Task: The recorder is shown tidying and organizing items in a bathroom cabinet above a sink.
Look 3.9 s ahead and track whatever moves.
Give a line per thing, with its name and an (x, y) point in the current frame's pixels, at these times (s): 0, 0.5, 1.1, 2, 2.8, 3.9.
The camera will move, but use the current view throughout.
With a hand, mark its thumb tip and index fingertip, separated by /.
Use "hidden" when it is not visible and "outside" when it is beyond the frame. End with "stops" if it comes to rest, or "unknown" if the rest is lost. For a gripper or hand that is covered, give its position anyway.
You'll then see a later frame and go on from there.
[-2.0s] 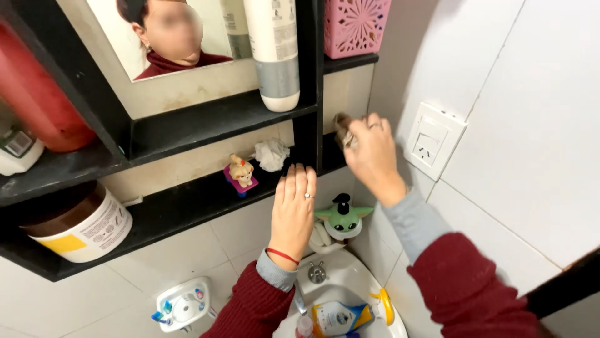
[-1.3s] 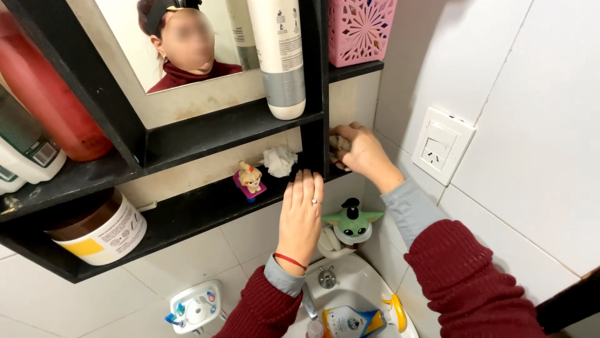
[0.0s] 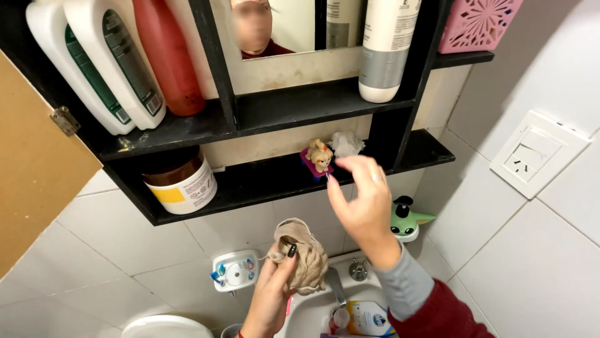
beige cleaning cloth: (302, 255) (317, 263) (354, 266) (349, 272) (340, 268) (354, 262)
toy puppy on a pink base: (318, 158) (345, 165) (428, 134) (416, 138) stops
white and grey bottle with tan cap: (386, 45) (386, 45) (386, 45) (386, 45) (522, 65) (443, 102)
left hand: (289, 256)/(295, 236) (309, 259)/(315, 243) (346, 261)/(349, 247) (340, 267)/(344, 252) (331, 264)/(336, 248) (345, 257)/(347, 243)
right hand: (330, 183)/(338, 165) (346, 168)/(363, 147) (425, 141)/(439, 121) (414, 111)/(438, 90) (436, 130)/(508, 106) (424, 137)/(451, 113)

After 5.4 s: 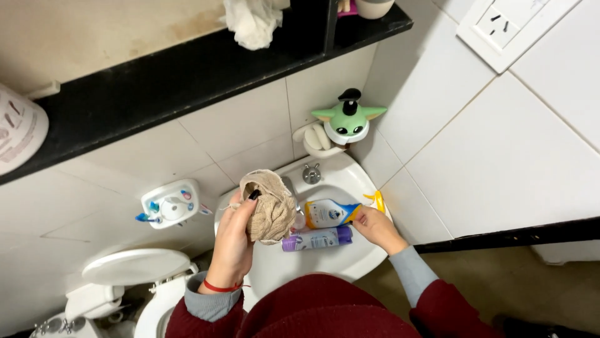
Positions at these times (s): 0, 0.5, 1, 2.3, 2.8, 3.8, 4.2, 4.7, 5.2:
beige cleaning cloth: (268, 207) (253, 236) (240, 248) hidden hidden hidden hidden (265, 263) (265, 263)
lavender air freshener can: (317, 239) (310, 246) (304, 253) (112, 224) hidden hidden hidden hidden hidden
left hand: (250, 200)/(260, 185) (238, 233)/(245, 217) (229, 241)/(233, 229) (228, 258)/(200, 183) unknown
right hand: (354, 220)/(357, 219) (339, 255)/(337, 234) (334, 262)/(332, 243) (226, 237)/(211, 131) unknown

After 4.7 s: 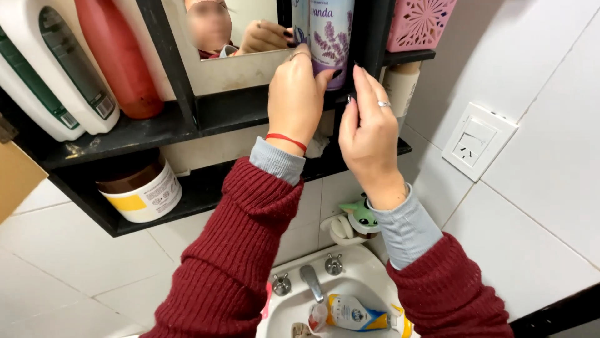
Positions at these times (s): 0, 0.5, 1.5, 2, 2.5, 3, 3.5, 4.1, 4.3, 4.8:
lavender air freshener can: (330, 36) hidden hidden hidden hidden (303, 47) stops
clear bottle of red liquid: (318, 315) (318, 315) (318, 328) (320, 337) (314, 326) (284, 266) (263, 93) (194, 52) (193, 59) (201, 65)
left hand: (330, 74)/(310, 67) (286, 291)/(288, 281) outside outside outside/(298, 321) (299, 312)/(282, 265) (262, 199)/(210, 152) (222, 193)/(203, 165) (226, 194)/(211, 169) (247, 192)/(236, 170)
right hand: (356, 103)/(359, 70) (385, 268)/(383, 256) outside/(319, 323) outside/(320, 324) (330, 326)/(314, 304) (300, 293)/(295, 245) (259, 156)/(255, 103) (201, 83)/(200, 43) (202, 84)/(204, 42) (210, 84)/(211, 55)

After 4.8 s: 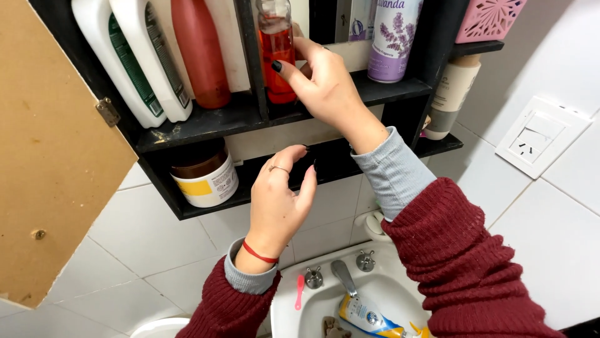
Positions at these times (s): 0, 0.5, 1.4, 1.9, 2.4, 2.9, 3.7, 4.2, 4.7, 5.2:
beige cleaning cloth: (335, 328) (335, 328) (335, 328) (335, 328) (335, 328) (335, 328) (335, 328) (335, 328) (343, 333) outside
clear bottle of red liquid: (277, 49) (284, 63) hidden hidden hidden hidden hidden hidden hidden hidden
green Baby Yoda soap dispenser: (404, 218) (404, 218) (404, 218) (408, 211) (426, 214) (377, 272) (323, 318) (320, 328) (321, 319) (345, 317)
left hand: (310, 170)/(301, 149) (320, 184)/(313, 166) (328, 286)/(329, 283) (314, 307)/(315, 303) (339, 304)/(339, 299) (350, 299)/(332, 269) outside/(308, 312) outside (314, 335)/outside (340, 337)/(318, 332)
right hand: (282, 67)/(283, 41) (333, 114)/(339, 79) (428, 229)/(433, 225) (399, 229)/(413, 202) (411, 229)/(431, 208) (371, 305)/(372, 265) outside/(316, 310) outside/(315, 317) outside/(353, 326) outside

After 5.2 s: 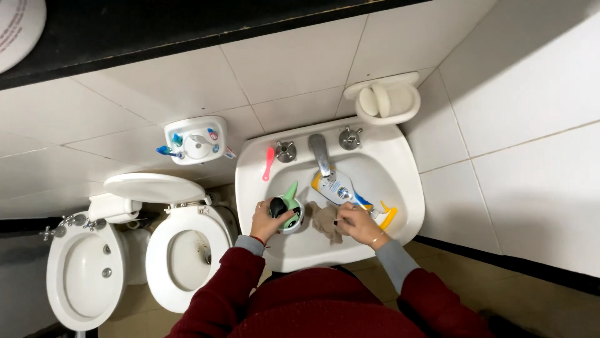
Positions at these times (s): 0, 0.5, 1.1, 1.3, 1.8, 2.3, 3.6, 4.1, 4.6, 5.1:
beige cleaning cloth: (324, 221) (385, 194) (404, 109) (400, 93) (393, 100) (390, 98) (387, 103) (383, 95) (416, 114) (420, 112)
green Baby Yoda soap dispenser: (286, 212) (304, 206) (320, 202) (324, 200) stops
white oval soap bar: (381, 100) (381, 100) (381, 100) (381, 100) (381, 100) (377, 93) (319, 114) (324, 122) (327, 126) (331, 129)
left hand: (293, 212)/(275, 200) (306, 210)/(284, 195) (302, 215)/(289, 199) (292, 203)/(284, 189) (370, 118)/(359, 94) (384, 107)/(369, 90) (312, 121)/(313, 112) (320, 131)/(320, 115) (324, 134)/(322, 118) (328, 134)/(326, 121)
right hand: (337, 223)/(341, 222) (423, 179)/(416, 178) (419, 90)/(426, 90) (396, 100)/(408, 84) (400, 105)/(396, 92) (398, 95)/(396, 86) (390, 95)/(387, 92) (374, 97)/(383, 84) (359, 109)/(370, 96) (368, 98)/(368, 91)

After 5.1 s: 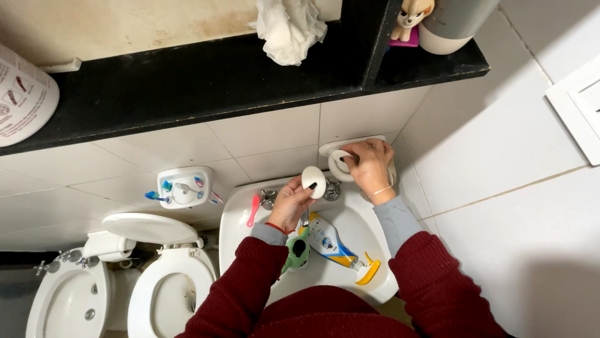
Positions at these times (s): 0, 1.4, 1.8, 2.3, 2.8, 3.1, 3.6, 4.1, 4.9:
beige cleaning cloth: (391, 172) (390, 174) (390, 174) (370, 162) (369, 151) (372, 151) (366, 158) (364, 157) (349, 163)
white oval soap bar: (313, 182) (317, 183) (318, 184) (323, 184) (335, 181) (335, 178) (331, 175) (316, 178) (304, 209)
thin white soap bar: (340, 161) (342, 162) (342, 161) (346, 157) (339, 173) (341, 176) (336, 175) (321, 177) (309, 209)
left hand: (310, 187)/(310, 174) (311, 181)/(316, 176) (311, 182)/(317, 177) (316, 180)/(321, 176) (326, 170)/(333, 169) (331, 172)/(334, 169) (327, 171)/(328, 168) (311, 174)/(314, 171) (298, 207)/(303, 202)
right hand: (344, 157)/(344, 151) (345, 165)/(349, 157) (344, 166)/(349, 156) (351, 158)/(353, 154) (352, 169)/(346, 164) (356, 167)/(345, 163) (357, 160)/(350, 154) (364, 166)/(375, 150) (348, 164)/(342, 154)

